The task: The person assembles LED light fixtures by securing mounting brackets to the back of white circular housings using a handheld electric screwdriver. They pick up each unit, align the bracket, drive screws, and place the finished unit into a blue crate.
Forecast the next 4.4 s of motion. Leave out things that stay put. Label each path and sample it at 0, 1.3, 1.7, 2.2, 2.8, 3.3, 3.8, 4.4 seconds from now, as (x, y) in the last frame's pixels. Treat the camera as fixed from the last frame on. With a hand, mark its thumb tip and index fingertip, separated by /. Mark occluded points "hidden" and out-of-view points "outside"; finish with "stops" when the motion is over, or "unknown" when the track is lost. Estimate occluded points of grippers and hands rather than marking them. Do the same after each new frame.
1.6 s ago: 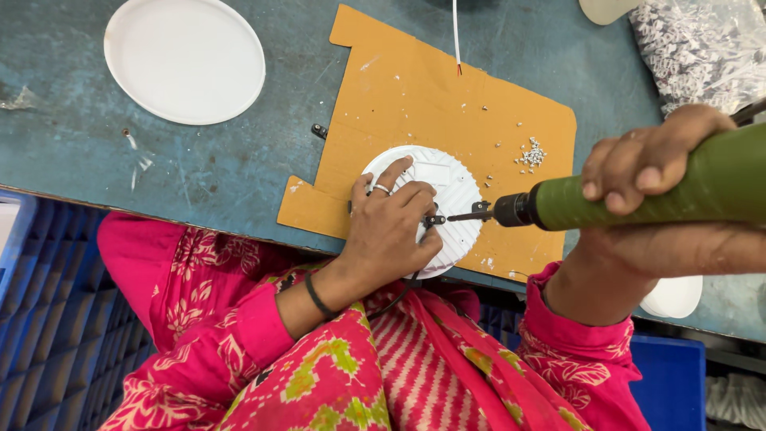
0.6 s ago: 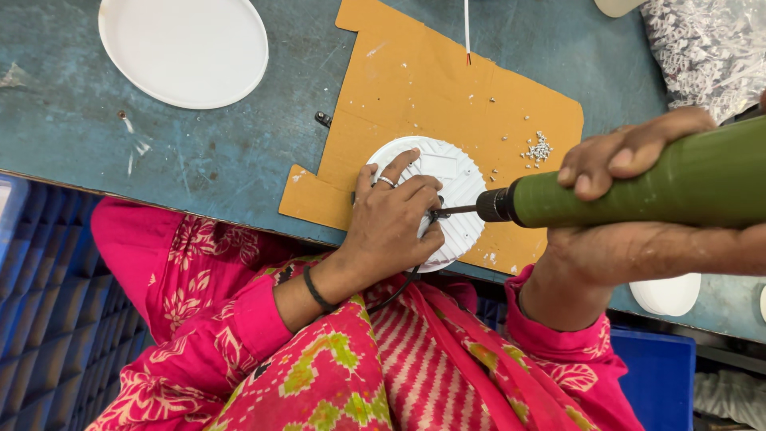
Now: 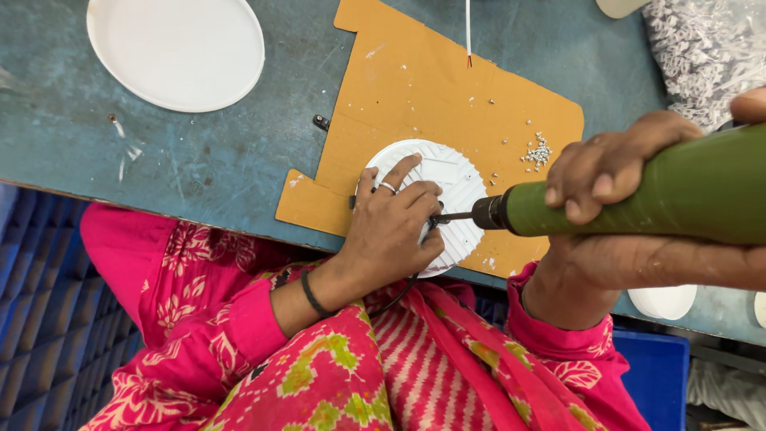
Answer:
green electric screwdriver: (616, 194) (625, 219) (617, 227) (622, 245) (641, 170) (611, 247) (620, 233) (656, 216)
white round light fixture with black cable: (426, 206) (422, 207) (425, 208) (422, 207) (415, 206) (419, 210) (418, 207) (464, 135)
left hand: (432, 230)/(430, 213) (430, 238)/(424, 219) (432, 239)/(425, 219) (429, 242)/(425, 217) (415, 247)/(430, 213) (419, 254)/(434, 219) (417, 257)/(435, 214) (419, 148)/(441, 99)
right hand: outside/(681, 129) outside/(666, 213) outside/(694, 186) (757, 350)/(696, 191) outside/(674, 147) (670, 239)/(627, 272) (687, 242)/(633, 246) (660, 189)/(651, 188)

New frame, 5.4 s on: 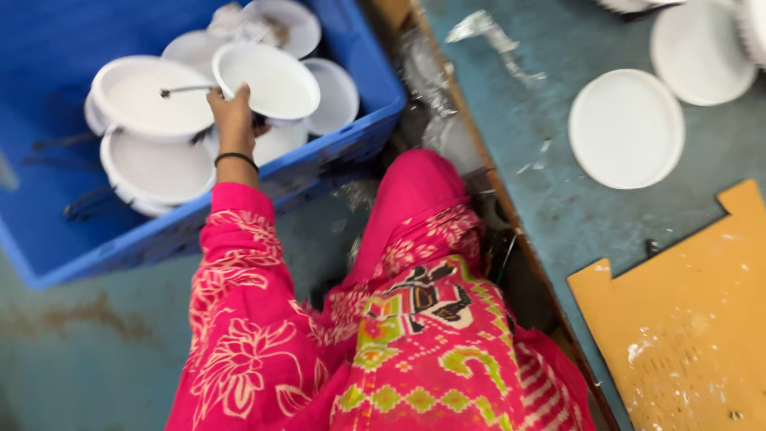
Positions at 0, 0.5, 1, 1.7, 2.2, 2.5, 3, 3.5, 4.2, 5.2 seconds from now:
white round light fixture with black cable: (266, 81) (249, 130) (282, 133) stops
white round LED housing with black clips and cable: hidden hidden hidden (689, 56) (680, 368) (679, 390) (676, 375) (659, 356) (653, 305) (628, 289)
white round diffuser cover: (626, 128) (626, 128) (746, 363) outside (635, 402) outside (708, 426) (685, 388) (675, 321) (647, 299)
left hand: (247, 69)/(215, 70) (293, 72)/(276, 64) unknown

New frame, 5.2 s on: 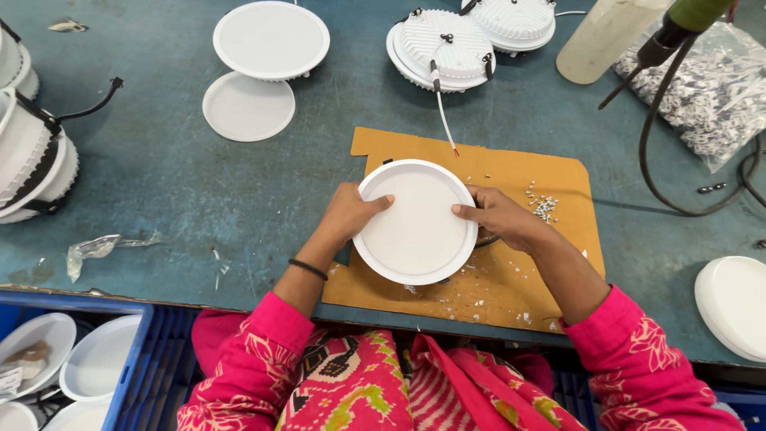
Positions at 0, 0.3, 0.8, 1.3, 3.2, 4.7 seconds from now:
white round LED housing with black clips and cable: (415, 221) (416, 223) (410, 219) (415, 222) (448, 243) (424, 264)
left hand: (390, 200)/(384, 198) (391, 202)/(385, 199) (391, 200)/(381, 197) (392, 206)/(383, 202) (452, 248)/(463, 207) (414, 273)/(420, 230)
right hand: (449, 208)/(444, 205) (445, 227)/(443, 200) (435, 248)/(443, 164) (419, 277)/(399, 207) unknown

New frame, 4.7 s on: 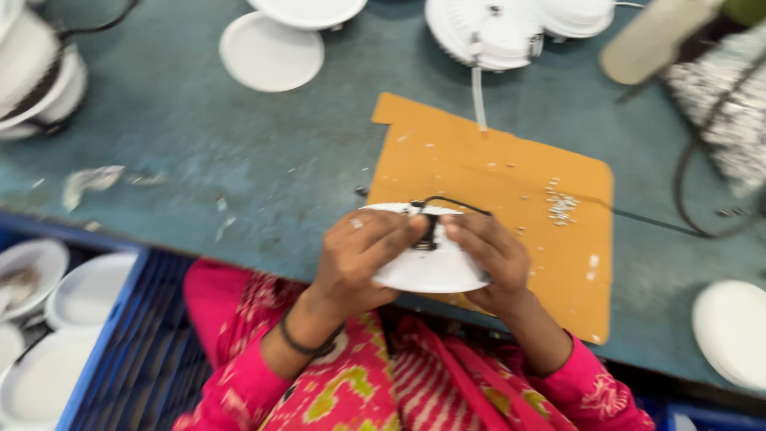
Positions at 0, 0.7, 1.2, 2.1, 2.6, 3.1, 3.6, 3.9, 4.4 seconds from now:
green electric screwdriver: (718, 26) (718, 26) (718, 26) (718, 26) (718, 26) (718, 26) (718, 26) (718, 26) outside
white round LED housing with black clips and cable: (421, 249) (442, 262) (446, 254) (468, 240) (466, 218) (468, 211) stops
left hand: (410, 257)/(424, 216) (418, 271)/(455, 233) (417, 263)/(462, 222) (468, 235)/(505, 182) (478, 216)/(505, 151) (474, 205)/(502, 139) (483, 206)/(502, 139) (476, 212)/(503, 148) (473, 210)/(496, 145)
right hand: (441, 266)/(454, 224) (541, 171)/(541, 167) (550, 221)/(555, 219) (500, 231)/(495, 223) (499, 206)/(490, 200) (498, 190)/(485, 185) (524, 189)/(524, 177) outside outside

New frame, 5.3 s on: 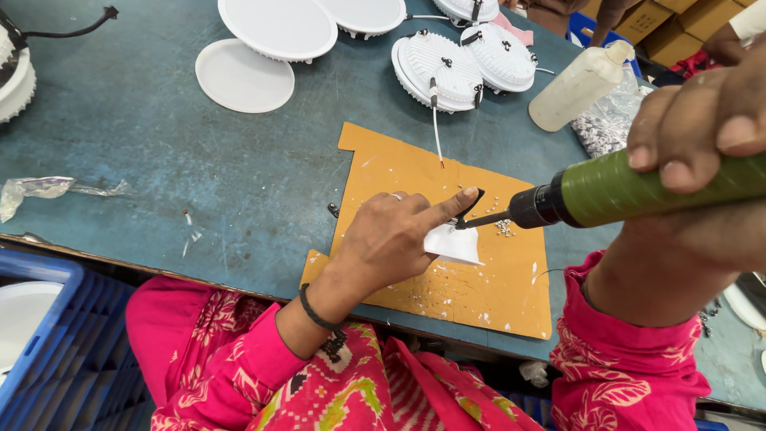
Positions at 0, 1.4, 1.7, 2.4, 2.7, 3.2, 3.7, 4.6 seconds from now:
green electric screwdriver: (652, 182) (633, 203) (630, 202) (622, 198) (602, 190) hidden hidden hidden
white round LED housing with black clips and cable: (440, 242) (431, 238) (429, 242) (429, 241) (433, 240) (429, 240) (457, 198) (424, 252)
left hand: (449, 238)/(474, 188) (422, 236)/(454, 180) (414, 244)/(452, 187) (422, 244)/(447, 187) (425, 245)/(460, 191) (429, 247)/(433, 178) (401, 212)/(367, 162) (428, 266)/(433, 225)
right hand: outside/(726, 149) (675, 208)/(645, 205) unknown

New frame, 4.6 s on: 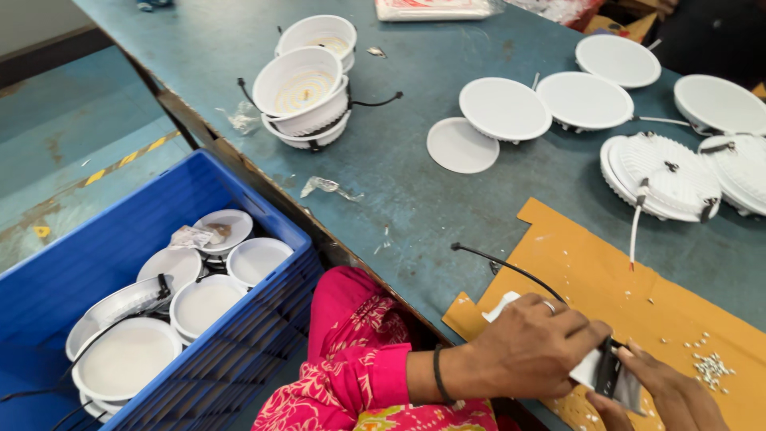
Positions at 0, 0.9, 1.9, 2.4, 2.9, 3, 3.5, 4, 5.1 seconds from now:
white round LED housing with black clips and cable: (580, 357) (558, 370) (580, 373) (582, 370) (588, 370) (588, 369) stops
left hand: (581, 372)/(601, 330) (522, 361)/(584, 315) (555, 374)/(630, 326) (564, 376)/(642, 325) (560, 382)/(637, 326) (562, 380)/(637, 325) (572, 369)/(634, 321) (570, 375)/(638, 323) (566, 367)/(637, 323)
right hand: (600, 386)/(629, 355) (603, 308)/(571, 304) (636, 386)/(640, 381) (616, 380)/(615, 365) outside outside outside outside outside

